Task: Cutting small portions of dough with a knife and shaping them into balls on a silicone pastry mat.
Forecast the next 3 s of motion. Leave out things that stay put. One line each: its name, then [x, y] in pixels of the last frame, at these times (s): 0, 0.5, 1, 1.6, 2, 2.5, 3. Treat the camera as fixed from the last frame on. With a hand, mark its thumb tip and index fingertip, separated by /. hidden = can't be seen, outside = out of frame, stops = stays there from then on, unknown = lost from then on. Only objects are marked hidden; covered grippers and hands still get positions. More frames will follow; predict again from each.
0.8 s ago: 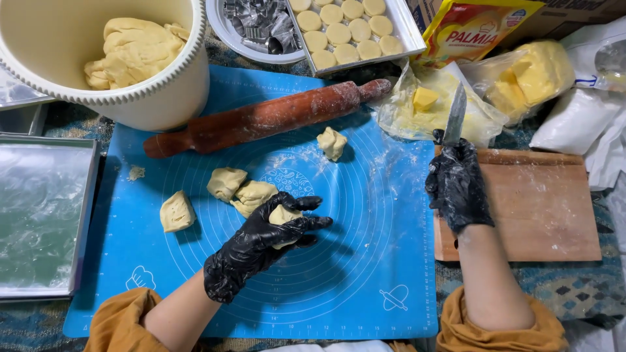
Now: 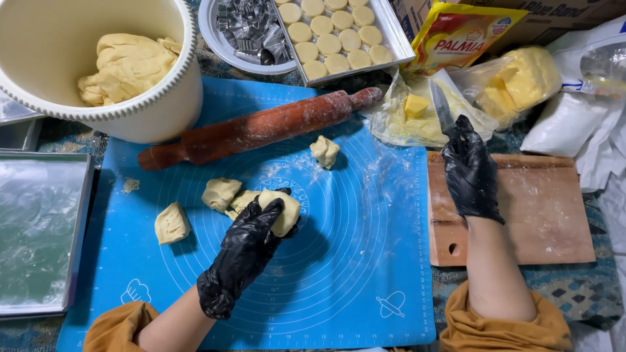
small kitchen knife: [445, 115] [472, 101] [463, 106] [496, 95] [450, 123] [425, 126] [418, 123]
left hand: [275, 204]/[287, 192] [274, 209]/[285, 211] [283, 207]/[298, 204] [286, 212]/[299, 214] [284, 214]/[295, 207] stops
right hand: [449, 149]/[452, 127] [479, 130]/[493, 107] [484, 120]/[484, 108] [488, 133]/[500, 112] [446, 157]/[458, 128] [430, 160]/[438, 135] [418, 162]/[431, 131]

